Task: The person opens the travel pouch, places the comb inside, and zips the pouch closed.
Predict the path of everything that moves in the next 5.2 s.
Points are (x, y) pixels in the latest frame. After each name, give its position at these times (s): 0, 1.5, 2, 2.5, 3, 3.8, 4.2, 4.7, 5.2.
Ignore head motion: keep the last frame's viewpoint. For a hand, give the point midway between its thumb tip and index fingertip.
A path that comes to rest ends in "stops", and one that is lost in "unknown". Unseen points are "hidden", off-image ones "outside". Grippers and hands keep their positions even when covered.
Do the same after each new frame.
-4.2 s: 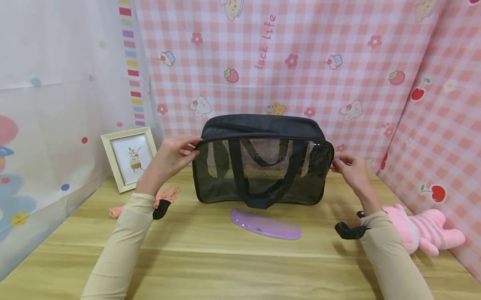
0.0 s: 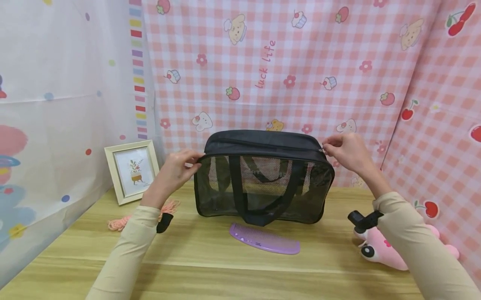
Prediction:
right hand: (318, 145) (302, 137) (294, 136) (288, 136) (278, 135) (263, 135) (255, 135) (249, 135) (242, 135)

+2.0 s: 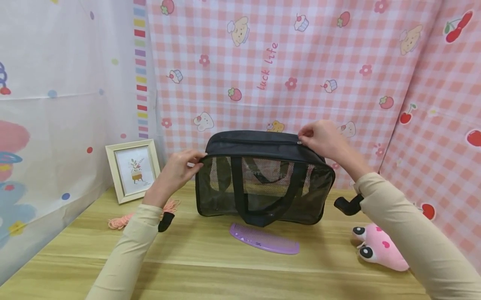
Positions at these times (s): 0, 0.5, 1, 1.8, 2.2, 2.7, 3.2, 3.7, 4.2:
right hand: (295, 137) (289, 137) (280, 136) (265, 136) (257, 135) (251, 135) (244, 135) (234, 137) (233, 139)

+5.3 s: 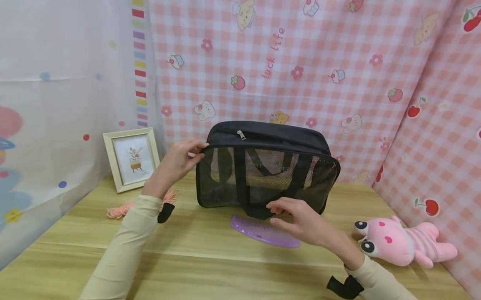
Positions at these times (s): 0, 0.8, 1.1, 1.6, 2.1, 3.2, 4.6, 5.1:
right hand: (265, 211) (279, 233) (280, 237) (281, 238) (281, 234) (284, 242) (284, 237) (285, 231)

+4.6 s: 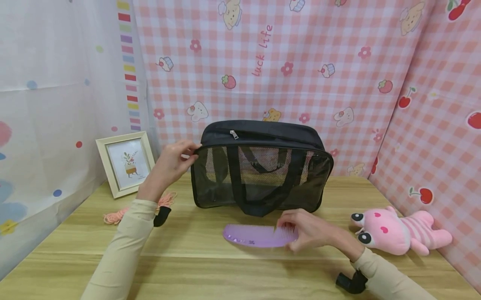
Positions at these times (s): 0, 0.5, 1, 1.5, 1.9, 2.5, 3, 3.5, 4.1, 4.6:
purple comb: (260, 237) (262, 232) (264, 219) (266, 193) (272, 173) (278, 157) (283, 134) (292, 128) (282, 131) (277, 135)
right hand: (280, 233) (281, 227) (283, 217) (285, 194) (292, 173) (300, 158) (303, 135) (306, 129) (294, 129) (294, 132)

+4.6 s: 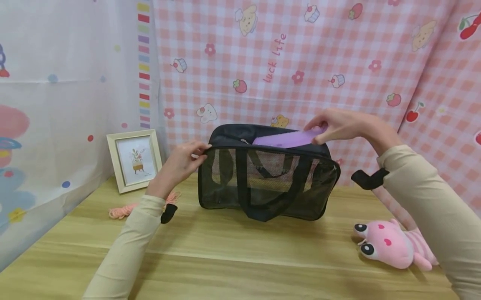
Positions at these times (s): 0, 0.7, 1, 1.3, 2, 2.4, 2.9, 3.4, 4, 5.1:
purple comb: (288, 140) (287, 144) (287, 145) (289, 148) (267, 199) stops
right hand: (304, 138) (305, 142) (304, 143) (305, 146) (288, 141) (275, 136) (241, 140) (238, 143) (239, 144) (244, 135)

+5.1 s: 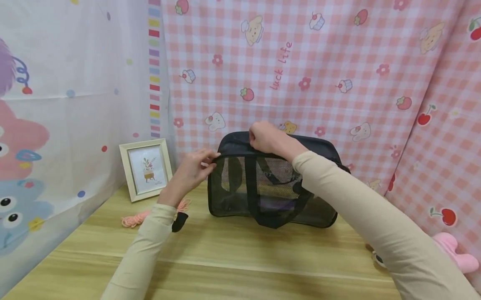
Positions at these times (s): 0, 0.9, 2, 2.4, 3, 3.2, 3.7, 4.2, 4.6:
right hand: (252, 141) (259, 140) (267, 145) (272, 144) (278, 147) (282, 148) (285, 150) (285, 150) (289, 149)

